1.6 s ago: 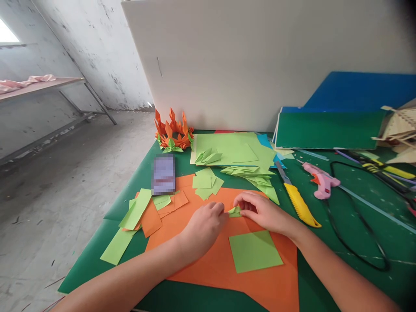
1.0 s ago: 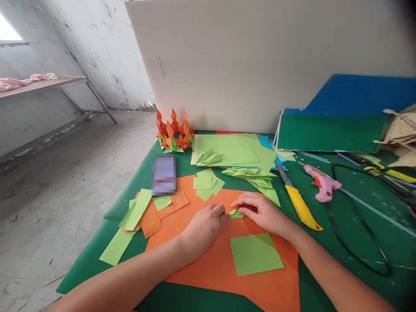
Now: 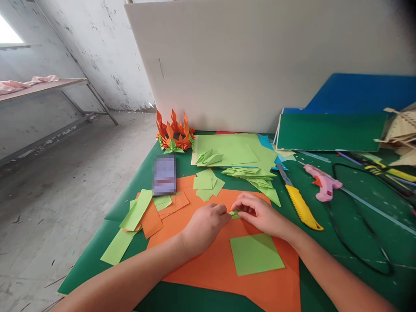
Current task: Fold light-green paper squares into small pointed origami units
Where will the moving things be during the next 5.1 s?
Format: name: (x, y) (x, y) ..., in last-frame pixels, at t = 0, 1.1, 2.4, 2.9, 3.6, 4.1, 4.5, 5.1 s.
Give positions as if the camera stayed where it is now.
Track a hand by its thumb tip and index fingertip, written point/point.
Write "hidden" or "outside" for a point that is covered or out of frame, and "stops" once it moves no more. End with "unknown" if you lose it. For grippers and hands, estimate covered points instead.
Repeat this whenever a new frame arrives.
small pointed light-green origami unit: (235, 214) (235, 213) (234, 215) (235, 215) (234, 216) (230, 215) (231, 209) (231, 200)
left hand: (220, 220)/(222, 226) (221, 223)/(228, 222) (225, 216)/(227, 221) (223, 217)/(226, 224) (215, 223)/(214, 233) (220, 216)/(218, 222) (216, 212)/(219, 216) (227, 209)/(217, 213)
right hand: (239, 212)/(234, 213) (240, 212)/(230, 206) (237, 214)/(233, 215) (236, 213)/(232, 216) (243, 214)/(238, 216) (236, 215)/(235, 219) (238, 206)/(234, 210) (254, 187)/(251, 185)

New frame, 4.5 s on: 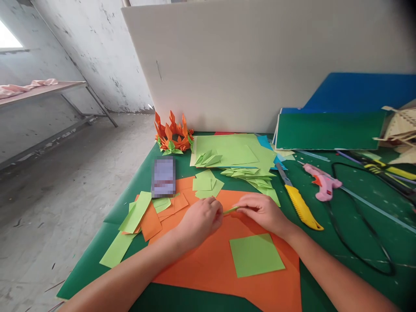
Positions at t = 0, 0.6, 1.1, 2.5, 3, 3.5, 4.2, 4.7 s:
small pointed light-green origami unit: (231, 211) (230, 201) (232, 204) (235, 215) (226, 199) (223, 204) (221, 207) (221, 209)
left hand: (215, 213)/(218, 217) (225, 211)/(216, 215) (232, 222)/(225, 221) (231, 226)/(227, 232) (233, 208)/(222, 217) (229, 204)/(221, 219) (227, 202)/(227, 213) (219, 191)/(223, 203)
right hand: (237, 208)/(234, 211) (253, 188)/(250, 186) (234, 209)/(232, 215) (228, 217)/(233, 223) (227, 216)/(231, 210) (226, 218)/(241, 228) (226, 222)/(238, 232) (226, 222)/(237, 233)

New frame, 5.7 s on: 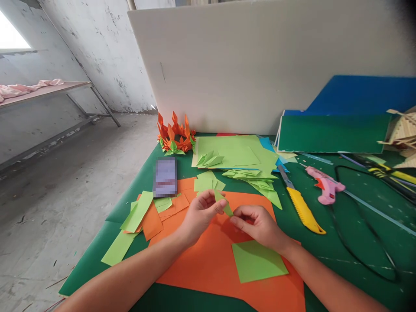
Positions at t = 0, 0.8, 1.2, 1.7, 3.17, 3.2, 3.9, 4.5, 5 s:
small pointed light-green origami unit: (224, 204) (223, 206) (225, 201) (214, 155) hidden hidden hidden hidden hidden
light-green paper square: (259, 262) (259, 262) (259, 262) (259, 262) (226, 204) (225, 204) (229, 206) (230, 211) (228, 215)
left hand: (229, 201)/(224, 201) (219, 195)/(215, 201) (230, 204)/(224, 203) (218, 155)/(215, 155) (222, 205)/(219, 195) (222, 205)/(220, 196) (227, 214)/(227, 209) (229, 214)/(227, 208) (225, 214)/(227, 215)
right hand: (231, 216)/(237, 227) (232, 217)/(239, 227) (233, 215)/(241, 226) (229, 254)/(227, 241) (236, 214)/(230, 195) (236, 213)/(229, 197) (237, 209)/(241, 209) (239, 205)/(240, 205) (238, 205)/(240, 208)

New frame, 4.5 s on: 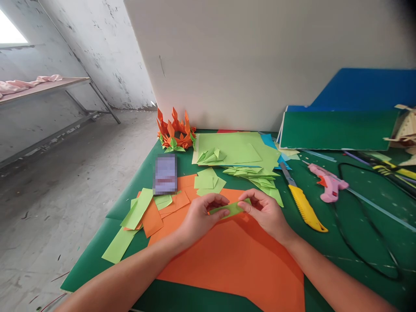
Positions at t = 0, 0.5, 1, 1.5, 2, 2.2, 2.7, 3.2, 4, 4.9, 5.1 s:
light-green paper square: (230, 209) (228, 213) (224, 213) stops
left hand: (230, 211)/(228, 206) (225, 212)/(227, 212) (220, 210)/(225, 213) (219, 210)/(224, 218) (218, 211)/(222, 220) (213, 213)/(220, 221) (213, 214)/(219, 225) (216, 210)/(222, 215) (217, 218)/(225, 216) (218, 222)/(222, 217) (218, 223)/(222, 217)
right hand: (239, 202)/(241, 202) (239, 202)/(241, 206) (237, 207)/(230, 207) (233, 214)/(225, 213) (233, 214)/(223, 212) (232, 214)/(223, 212) (232, 215)/(222, 213) (232, 216)/(224, 214) (231, 222)/(225, 218) stops

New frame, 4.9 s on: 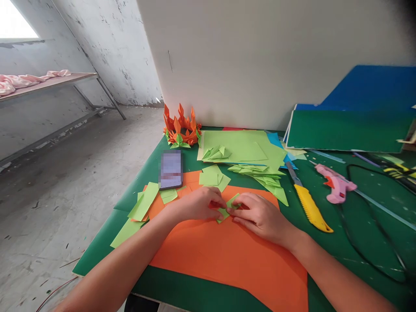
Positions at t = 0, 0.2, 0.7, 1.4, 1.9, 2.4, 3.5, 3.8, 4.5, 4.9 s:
left hand: (222, 217)/(226, 213) (222, 218)/(226, 212) (220, 215)/(232, 212) (218, 211)/(230, 214) (216, 209)/(231, 211) (229, 225)/(229, 199) (223, 209)/(228, 209) (225, 213)/(228, 209) (219, 219)/(229, 210) (221, 219)/(229, 211)
right hand: (236, 217)/(229, 215) (235, 216)/(230, 215) (237, 216)/(230, 214) (229, 230)/(222, 228) (250, 200)/(256, 210) (239, 210)/(231, 192) (233, 223)/(230, 224) (231, 223)/(231, 226) (232, 217)/(239, 223) (231, 216)/(239, 223)

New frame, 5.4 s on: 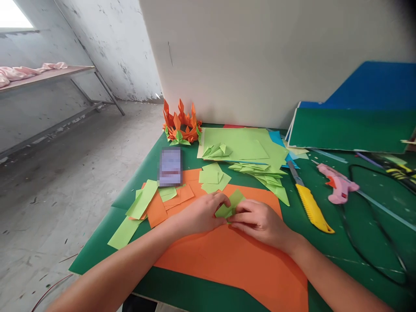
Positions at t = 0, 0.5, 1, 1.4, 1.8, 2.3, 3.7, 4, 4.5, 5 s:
light-green paper square: (229, 206) (229, 206) (230, 207) (231, 206) (231, 205) (232, 206) (242, 218) (243, 221) (242, 224) (243, 225)
left hand: (225, 220)/(229, 209) (220, 221)/(230, 209) (219, 222)/(229, 209) (223, 219)/(230, 209) (224, 219)/(229, 209) (225, 219)/(230, 219) (212, 218)/(228, 222) (206, 221)/(227, 226) (207, 219)/(228, 228) (208, 218)/(223, 228)
right hand: (234, 222)/(229, 224) (236, 226)/(230, 226) (236, 225)/(228, 225) (235, 224)/(227, 224) (235, 224)/(228, 226) (235, 227)/(227, 228) (245, 213)/(233, 201) (241, 206)/(234, 198) (237, 204)/(231, 206) (238, 208)/(231, 211)

